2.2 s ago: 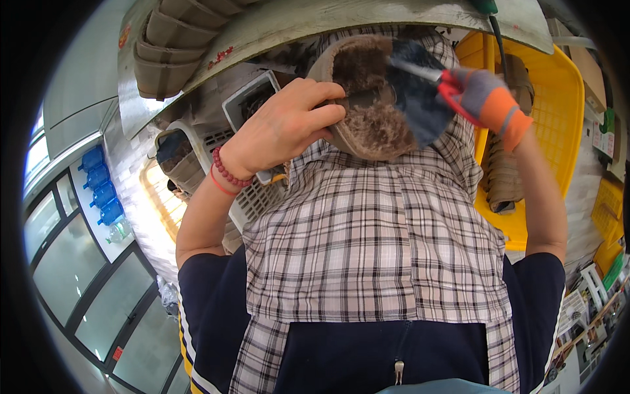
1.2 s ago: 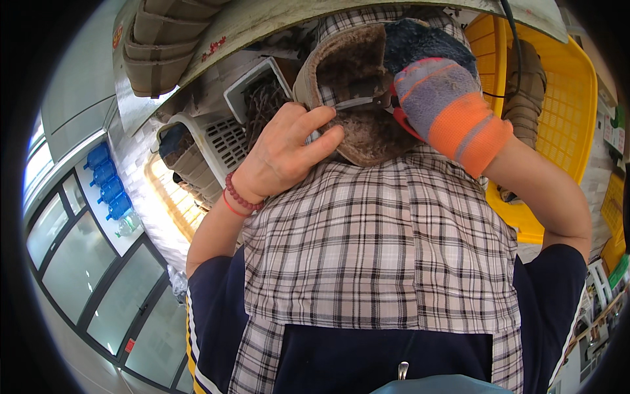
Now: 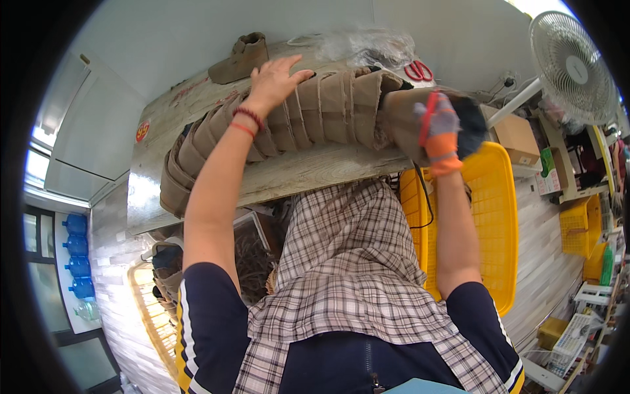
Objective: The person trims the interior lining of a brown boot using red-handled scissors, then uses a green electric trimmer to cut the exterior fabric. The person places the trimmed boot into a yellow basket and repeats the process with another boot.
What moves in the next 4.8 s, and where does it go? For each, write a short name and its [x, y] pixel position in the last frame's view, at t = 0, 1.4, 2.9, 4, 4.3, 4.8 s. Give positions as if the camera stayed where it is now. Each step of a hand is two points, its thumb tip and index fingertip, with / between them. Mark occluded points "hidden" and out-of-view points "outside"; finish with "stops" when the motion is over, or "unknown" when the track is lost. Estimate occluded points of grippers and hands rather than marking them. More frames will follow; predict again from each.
brown fur-lined boot upper: [423, 120] [411, 113] stops
brown fur-lined boot upper: [241, 58] [217, 110] [371, 256] [371, 249] [369, 248] [369, 244]
red-handled scissors: [429, 116] [466, 186] [427, 243] [402, 255] stops
left hand: [307, 73]/[296, 59] [136, 152]/[149, 128] [358, 286]/[359, 270] [364, 287]/[365, 279] stops
right hand: [419, 106]/[426, 99] [460, 202]/[447, 168] [414, 246]/[394, 229] [399, 265]/[396, 253] stops

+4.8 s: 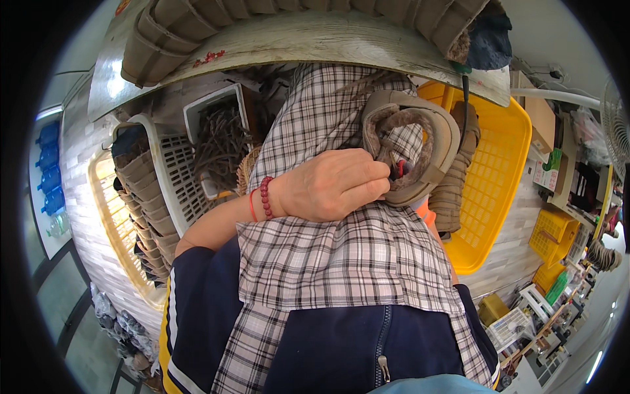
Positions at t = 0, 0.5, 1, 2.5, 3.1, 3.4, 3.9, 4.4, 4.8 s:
brown fur-lined boot upper: [413, 146] [409, 149] [554, 99] [493, 38] stops
red-handled scissors: [402, 168] [447, 194] [549, 132] [505, 128] [501, 151] [498, 151] [499, 157] [499, 122] [489, 27]
left hand: [374, 194]/[383, 184] [373, 196]/[382, 185] outside outside outside outside outside outside outside
right hand: [400, 178]/[400, 165] [422, 185]/[424, 171] [526, 103]/[548, 107] [506, 117]/[495, 103] [499, 138]/[489, 124] [496, 139]/[487, 127] [493, 144]/[486, 132] [495, 106]/[490, 116] [478, 18]/[482, 23]

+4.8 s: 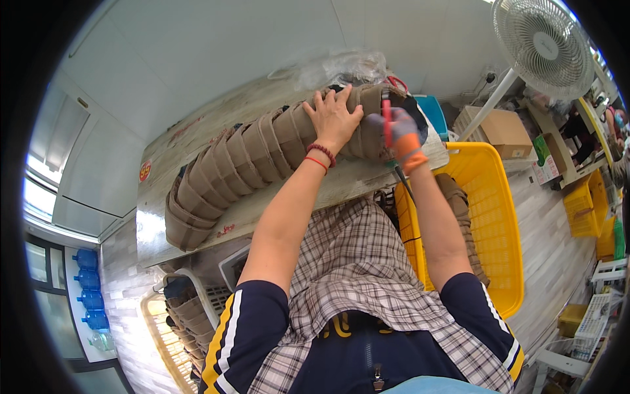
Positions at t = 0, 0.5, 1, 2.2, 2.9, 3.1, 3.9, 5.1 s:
brown fur-lined boot upper: [396, 118] [347, 36] [280, 80] stops
red-handled scissors: [387, 116] [376, 34] [350, 73] [322, 90] stops
long stack of nested brown boot uppers: [271, 146] [271, 146] [271, 146] [252, 160] [263, 167] [264, 167] [260, 151] [187, 366]
left hand: [359, 108]/[346, 87] [367, 116]/[356, 95] [379, 123]/[368, 100] [176, 220]/[182, 209] [173, 240]/[184, 224] [172, 243]/[181, 227] [180, 215]/[188, 200] outside
right hand: [374, 118]/[384, 115] [352, 37]/[364, 26] [347, 65]/[357, 67] [339, 125]/[337, 114] [338, 127]/[331, 117] [337, 125]/[331, 117] [361, 115]/[352, 104] [210, 246]/[206, 237]

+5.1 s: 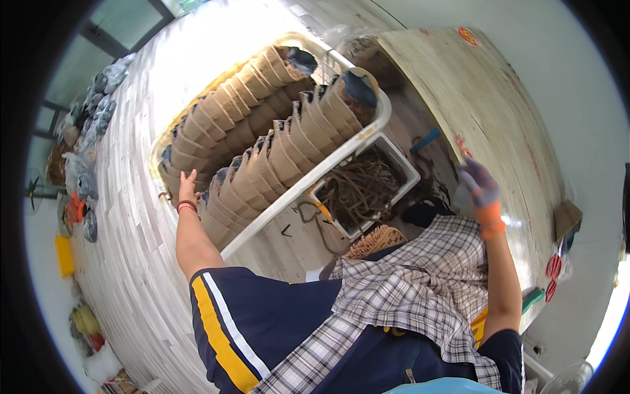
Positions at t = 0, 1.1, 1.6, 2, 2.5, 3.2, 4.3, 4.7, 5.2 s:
long stack of nested brown boot uppers: [226, 106] hidden hidden hidden hidden hidden hidden hidden [344, 57]
long stack of nested brown boot uppers: [432, 348] [432, 348] [423, 344] [412, 332] [416, 335] [412, 331] [422, 340] [445, 367] [533, 233]
green electric trimmer: [533, 298] [533, 298] [533, 298] [533, 298] [533, 298] [533, 298] [533, 298] [533, 298] [530, 280]
left hand: [192, 171]/[182, 176] [477, 297]/[480, 306] [466, 296]/[467, 308] [482, 343]/[483, 345] [461, 325]/[475, 323] [460, 316]/[468, 322] [472, 306]/[476, 310] [503, 329]/[511, 338] [519, 112]/[539, 111]
right hand: [469, 174]/[469, 160] [406, 345]/[402, 347] [386, 369]/[373, 369] [362, 331]/[366, 322] [353, 332]/[351, 330] [355, 331]/[355, 325] [366, 364]/[367, 364] [374, 380]/[378, 387] [507, 322]/[519, 321]

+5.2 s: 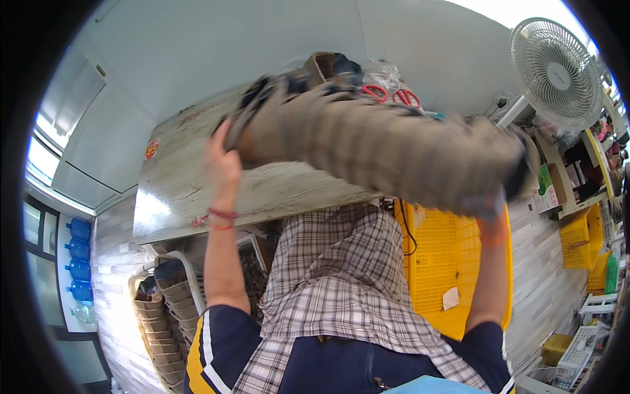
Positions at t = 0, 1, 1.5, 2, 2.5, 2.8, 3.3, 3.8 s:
long stack of nested brown boot uppers: [374, 143] [276, 144] stops
green electric trimmer: [405, 137] [406, 144] [390, 152] [390, 152] [384, 142] [393, 146] [411, 184] [403, 181]
brown fur-lined boot upper: hidden [190, 202] [190, 202] [190, 202] [190, 202] [190, 202] [201, 213] [156, 217]
left hand: [228, 152]/[227, 124] [180, 234]/[174, 231] [271, 257]/[272, 256] [262, 251]/[261, 252] [206, 254]/[206, 253] [188, 229]/[183, 221] [206, 224]/[207, 221] [144, 223]/[144, 214]
right hand: [476, 195]/[479, 171] [402, 160]/[421, 150] [394, 201]/[398, 194] [382, 226]/[387, 227] [375, 169]/[388, 156] [391, 169]/[400, 158] [411, 189]/[409, 191] [413, 188]/[412, 193]

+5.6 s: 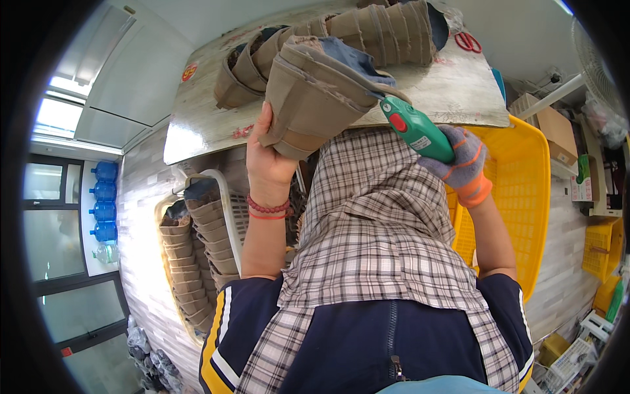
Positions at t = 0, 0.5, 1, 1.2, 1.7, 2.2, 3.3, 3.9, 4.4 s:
green electric trimmer: [415, 129] [394, 123] [383, 112] [382, 105] [431, 103] [456, 108] [414, 110] [399, 108] [388, 99]
brown fur-lined boot upper: [337, 65] [308, 50] [264, 20] [274, 21] outside outside stops
brown fur-lined boot upper: [310, 106] [286, 103] [266, 93] [271, 95] [253, 43] outside [291, 55] [290, 58] [276, 54]
left hand: [262, 110]/[280, 89] [285, 138]/[281, 110] [309, 146]/[302, 134] [310, 153]/[307, 141] [267, 92]/[260, 76] outside [234, 61]/[245, 43] [240, 62]/[259, 41] [268, 90]/[271, 62]
right hand: [419, 163]/[436, 133] [398, 160]/[412, 130] [389, 147]/[398, 127] [388, 140]/[394, 128] [435, 123]/[433, 124] [452, 132]/[457, 128] [415, 141]/[436, 113] [396, 143]/[417, 113] [389, 138]/[403, 111]

